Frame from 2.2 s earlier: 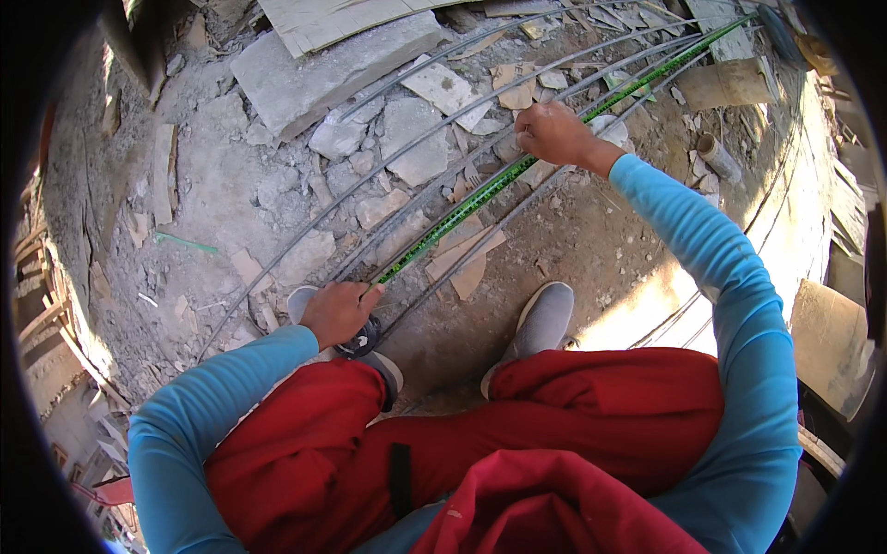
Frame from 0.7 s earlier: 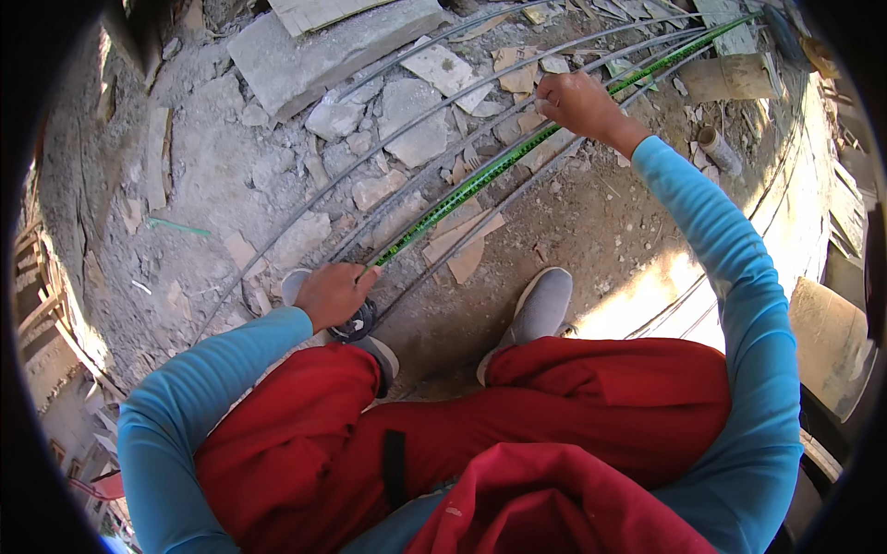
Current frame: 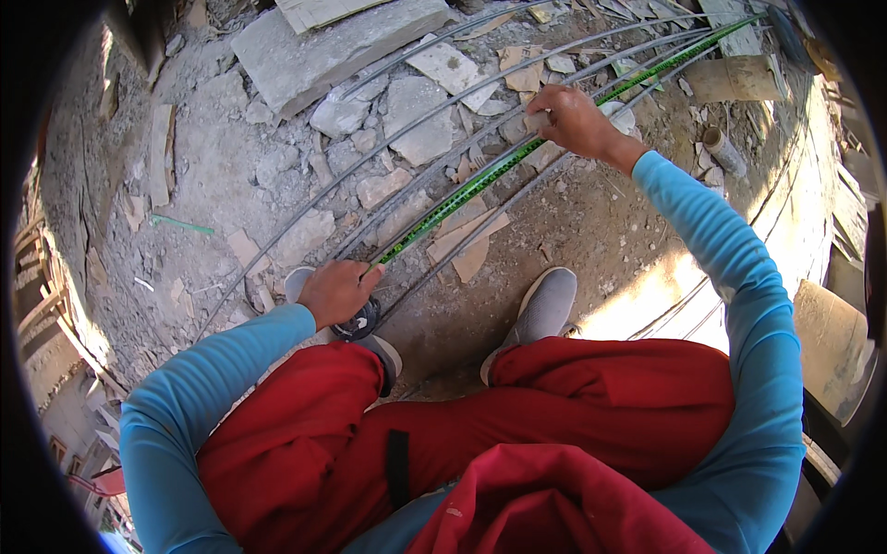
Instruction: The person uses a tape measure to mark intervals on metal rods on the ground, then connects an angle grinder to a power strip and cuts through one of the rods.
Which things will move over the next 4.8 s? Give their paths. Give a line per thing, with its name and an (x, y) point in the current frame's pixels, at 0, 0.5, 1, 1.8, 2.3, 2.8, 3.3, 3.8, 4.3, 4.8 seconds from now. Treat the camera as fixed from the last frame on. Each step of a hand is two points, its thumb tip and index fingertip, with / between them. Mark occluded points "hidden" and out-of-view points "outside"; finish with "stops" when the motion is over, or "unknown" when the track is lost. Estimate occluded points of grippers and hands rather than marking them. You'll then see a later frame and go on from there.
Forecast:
tape measure with black case and green blade: (357, 319) (358, 319) (357, 320) (358, 319) (358, 318) (365, 339) (352, 294) (350, 287) (351, 289) (366, 276)
small white marking chip: (541, 118) (538, 123) (538, 123) (547, 126) (578, 150) (605, 175) stops
right hand: (545, 124)/(533, 106) (539, 125)/(541, 120) (539, 121)/(544, 120) (549, 124)/(551, 127) (583, 156)/(587, 155) (617, 88)/(599, 93) (658, 29)/(640, 27) (618, 37)/(603, 38) (601, 46)/(584, 50) (636, 20)/(619, 8)

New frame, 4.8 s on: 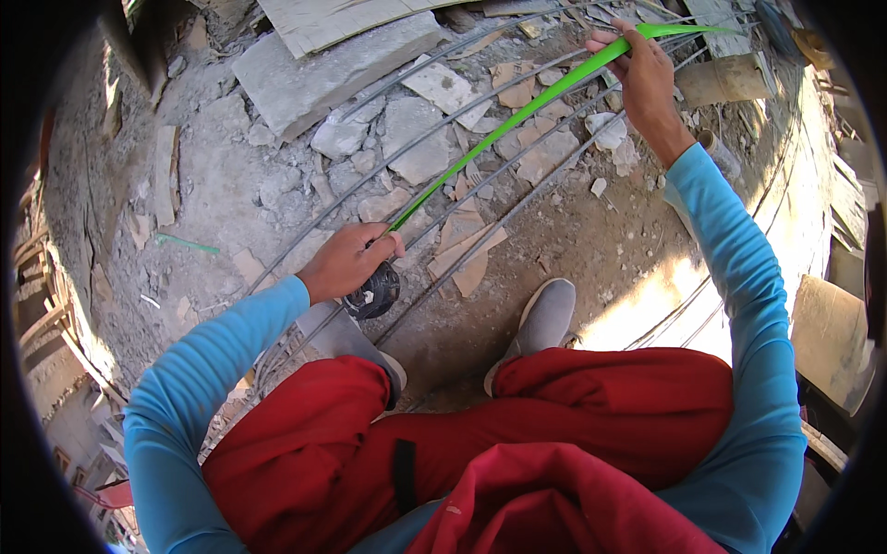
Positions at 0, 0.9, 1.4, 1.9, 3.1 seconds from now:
tape measure with black case and green blade: (370, 291) (392, 269) (390, 252) (372, 272) (372, 272)
left hand: (394, 240)/(391, 255) (425, 210)/(416, 224) (421, 196)/(412, 210) (398, 217)/(393, 230) (411, 218)/(397, 188)
right hand: (628, 31)/(611, 20) (693, 15)/(687, 12) outside (686, 1)/outside (530, 196)/(530, 189)

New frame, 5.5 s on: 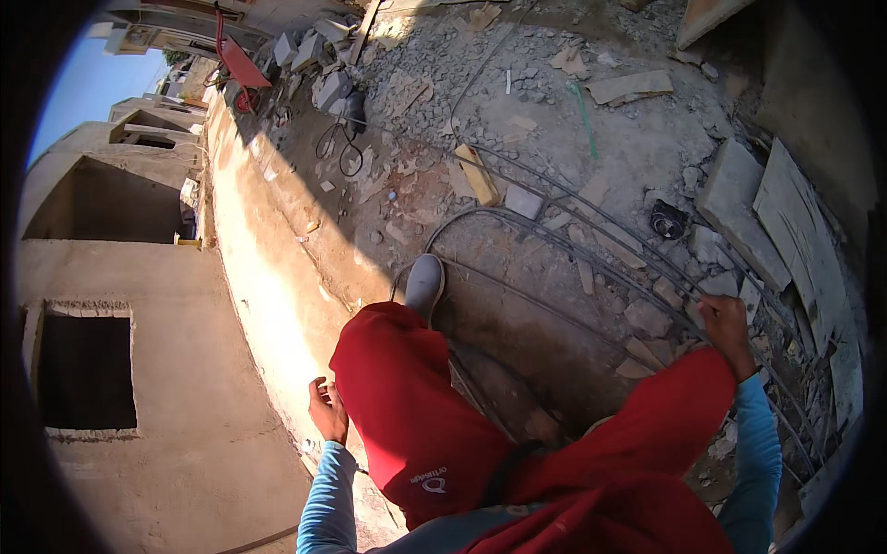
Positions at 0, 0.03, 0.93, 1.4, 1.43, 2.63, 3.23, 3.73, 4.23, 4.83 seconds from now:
long straight metal rod: (679, 316) (678, 316) (531, 307) (501, 274) (503, 273) (480, 240) (486, 248) (494, 233) (498, 210) (504, 206)
cream power strip with red switch: (477, 175) (477, 175) (477, 175) (486, 187) (487, 187) (387, 145) stops
small white stone block: (523, 201) (523, 201) (523, 201) (523, 201) (523, 201) (523, 201) (534, 198) (519, 224) (528, 220) (528, 220)
left hand: (330, 385)/(325, 380) (325, 359)/(321, 354) (457, 144)/(476, 126) (474, 178)/(502, 176) (476, 178)/(502, 179) (412, 196)/(408, 196) (508, 203)/(538, 184) (505, 199)/(532, 223) (500, 178)/(518, 182) (474, 196)/(471, 195)
right hand: (702, 305)/(703, 299) (700, 305)/(701, 298) (556, 325)/(559, 317) (510, 278)/(513, 279) (510, 277)/(513, 278) (495, 249)/(495, 246) (503, 263)/(501, 260) (512, 248)/(511, 245) (513, 221)/(513, 219) (513, 208)/(515, 204)

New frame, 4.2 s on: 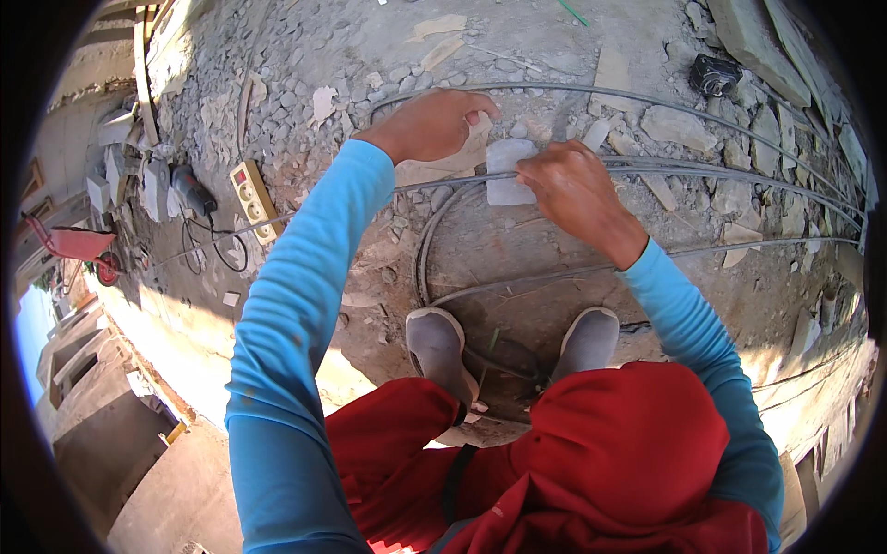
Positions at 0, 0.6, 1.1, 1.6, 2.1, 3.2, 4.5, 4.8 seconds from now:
long straight metal rod: (492, 176) (492, 163) (487, 165) (483, 155) (472, 150) (402, 162) (437, 164) (437, 164)
gray corded angle grinder: (191, 190) (191, 190) (191, 190) (191, 190) (191, 190) (191, 190) (80, 141) (66, 197)
left hand: (463, 127)/(493, 117) (438, 179)/(426, 180) (431, 183)/(422, 179) (428, 192)/(416, 172) (276, 249)/(268, 224) (197, 216)/(190, 209) (39, 228)/(37, 222) (84, 205)/(86, 193)
right hand: (536, 179)/(531, 176) (541, 161)/(539, 153) (567, 165)/(565, 149) (565, 168)/(566, 149) (520, 128)/(519, 106) (260, 210)/(241, 205) (80, 119)/(97, 99) (76, 208)/(105, 124)

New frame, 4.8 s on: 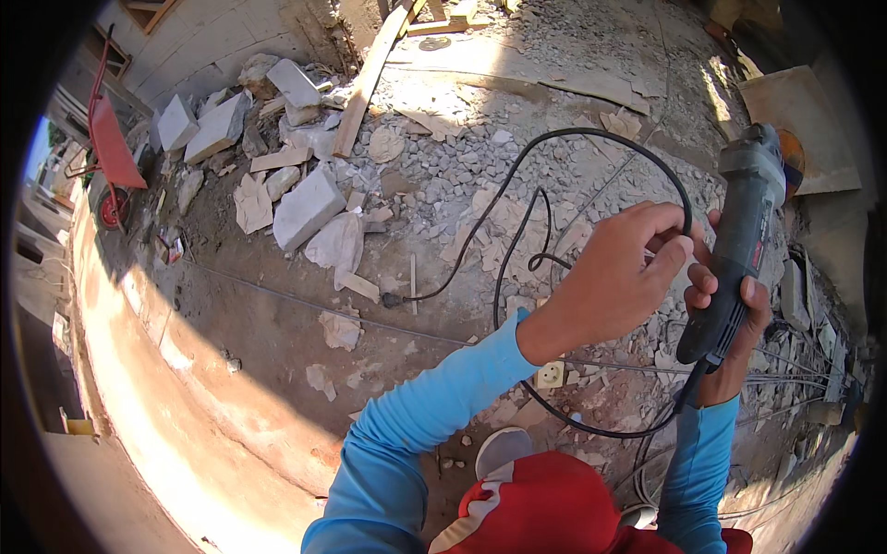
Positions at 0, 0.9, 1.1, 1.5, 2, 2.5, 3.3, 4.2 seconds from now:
gray corded angle grinder: (739, 235) (798, 400) (795, 400) (796, 426) (704, 487) (689, 491) (689, 483) (712, 466)
left hand: (684, 242)/(691, 238) (421, 313)/(430, 294) (412, 301)/(418, 295) (392, 243)/(382, 230) (521, 316)/(516, 304) (534, 324)/(528, 310) (542, 327)/(539, 311) (537, 328)/(545, 307)
right hand: (751, 278)/(710, 212) (783, 437)/(778, 349) (792, 428)/(777, 348) (787, 481)/(777, 420) (711, 535)/(691, 498) (692, 534)/(673, 506) (686, 524)/(669, 499) (705, 507)/(684, 477)

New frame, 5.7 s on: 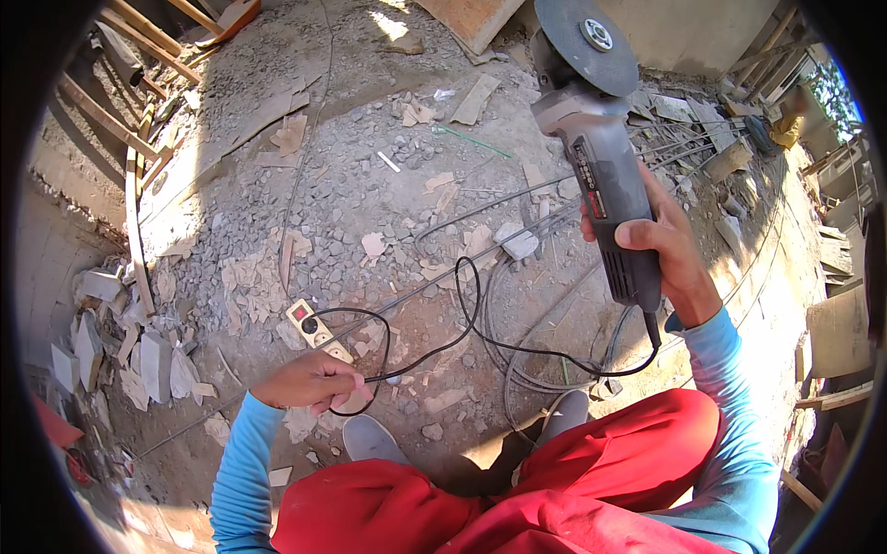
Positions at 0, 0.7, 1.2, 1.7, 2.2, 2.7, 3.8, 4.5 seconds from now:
long straight metal rod: (488, 251) (488, 251) (488, 251) (490, 255) (496, 270) (489, 273) stops
gray corded angle grinder: (606, 173) (577, 224) (568, 258) (583, 250) (577, 255) (561, 263) (554, 270) (555, 272)
left hand: (358, 382)/(361, 399) (559, 327)/(549, 306) (551, 334)/(543, 329) (430, 289)/(423, 287) (439, 301)/(434, 303) stops
right hand: (617, 229)/(599, 166) (568, 228)/(557, 229) (560, 263)/(553, 265) (575, 266)/(578, 257) (576, 277)/(584, 255) (563, 291)/(569, 262) (555, 299)/(563, 275) (556, 300)/(565, 276)

